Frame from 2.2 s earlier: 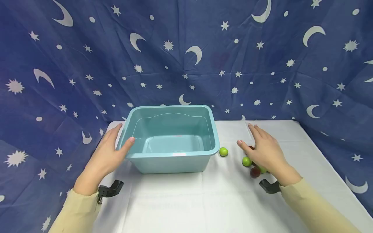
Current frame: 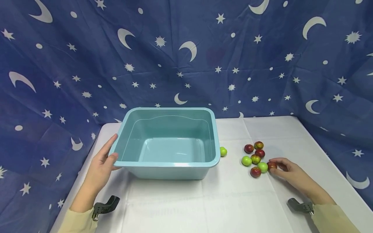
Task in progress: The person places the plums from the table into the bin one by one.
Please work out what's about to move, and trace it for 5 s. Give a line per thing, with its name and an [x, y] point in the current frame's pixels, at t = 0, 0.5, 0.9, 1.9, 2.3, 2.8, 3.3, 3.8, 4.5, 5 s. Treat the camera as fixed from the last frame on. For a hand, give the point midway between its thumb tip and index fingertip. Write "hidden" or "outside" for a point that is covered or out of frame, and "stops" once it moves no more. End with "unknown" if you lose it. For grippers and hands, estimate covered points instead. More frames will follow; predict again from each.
dark red plum: [272, 166] [272, 167] [272, 163] [247, 126] [231, 114] [198, 107] [175, 115] [170, 127] [169, 138] [169, 138]
right hand: [269, 165] [269, 164] [271, 162] [246, 125] [230, 112] [198, 107] [174, 116] [169, 128] [170, 129] [189, 111]

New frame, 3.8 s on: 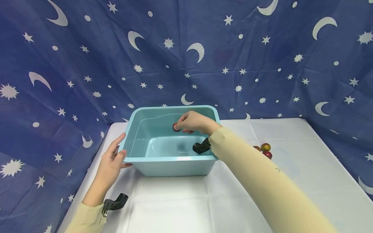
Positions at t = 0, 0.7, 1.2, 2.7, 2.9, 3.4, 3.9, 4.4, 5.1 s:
dark red plum: [177, 127] [175, 138] [175, 138] hidden hidden hidden hidden hidden hidden
green plum: [270, 169] [270, 169] [270, 169] [270, 169] [270, 168] [270, 169] [270, 169] [275, 160] [256, 129]
right hand: [175, 128] [176, 129] [195, 112] [270, 161] [270, 165] [268, 168] [269, 167] [272, 158] [255, 128]

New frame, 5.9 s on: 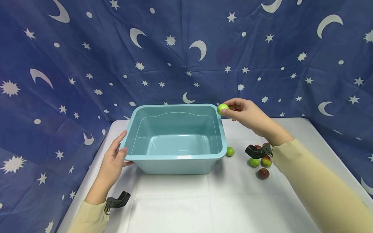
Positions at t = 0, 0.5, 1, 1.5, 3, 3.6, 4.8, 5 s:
green plum: [223, 109] [188, 108] [179, 121] [179, 126] hidden hidden [201, 137] [201, 137]
green plum: [230, 151] [230, 151] [230, 151] [230, 151] [230, 151] [230, 151] [231, 148] [234, 145]
right hand: [220, 110] [186, 111] [178, 123] [179, 127] [232, 124] [228, 148] [229, 148] [232, 145]

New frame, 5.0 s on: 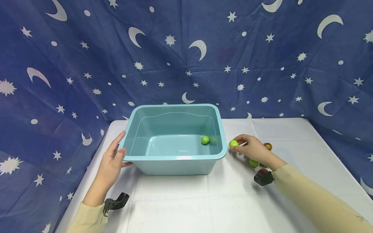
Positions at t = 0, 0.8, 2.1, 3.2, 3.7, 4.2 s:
green plum: [234, 145] [239, 126] [205, 105] [179, 120] [179, 131] [186, 143]
right hand: [232, 145] [236, 127] [202, 106] [178, 122] [179, 133] [187, 117]

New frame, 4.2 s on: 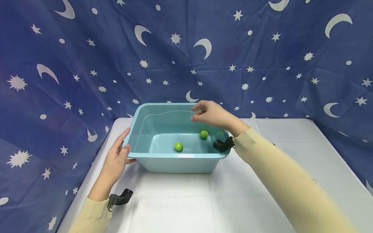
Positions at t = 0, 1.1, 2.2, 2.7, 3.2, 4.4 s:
red and yellow plum: [270, 147] [270, 147] [270, 146] [270, 147] [270, 147] [239, 99]
right hand: [191, 116] [260, 134] [269, 145] [269, 145] [272, 145] [240, 99]

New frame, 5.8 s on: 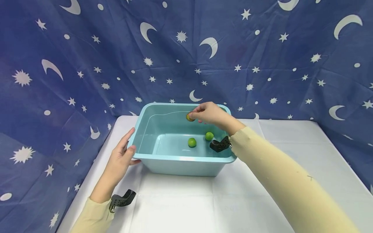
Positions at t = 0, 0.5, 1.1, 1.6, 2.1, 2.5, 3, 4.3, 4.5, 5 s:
red and yellow plum: [191, 117] [192, 126] [188, 140] hidden hidden hidden hidden hidden hidden hidden
dark red plum: [275, 157] [275, 157] [275, 157] [275, 157] [275, 157] [275, 157] [275, 157] [274, 157] [275, 156] [279, 147]
right hand: [189, 117] [190, 127] [193, 124] [207, 113] [240, 116] [263, 133] [275, 148] [275, 157] [276, 156] [279, 147]

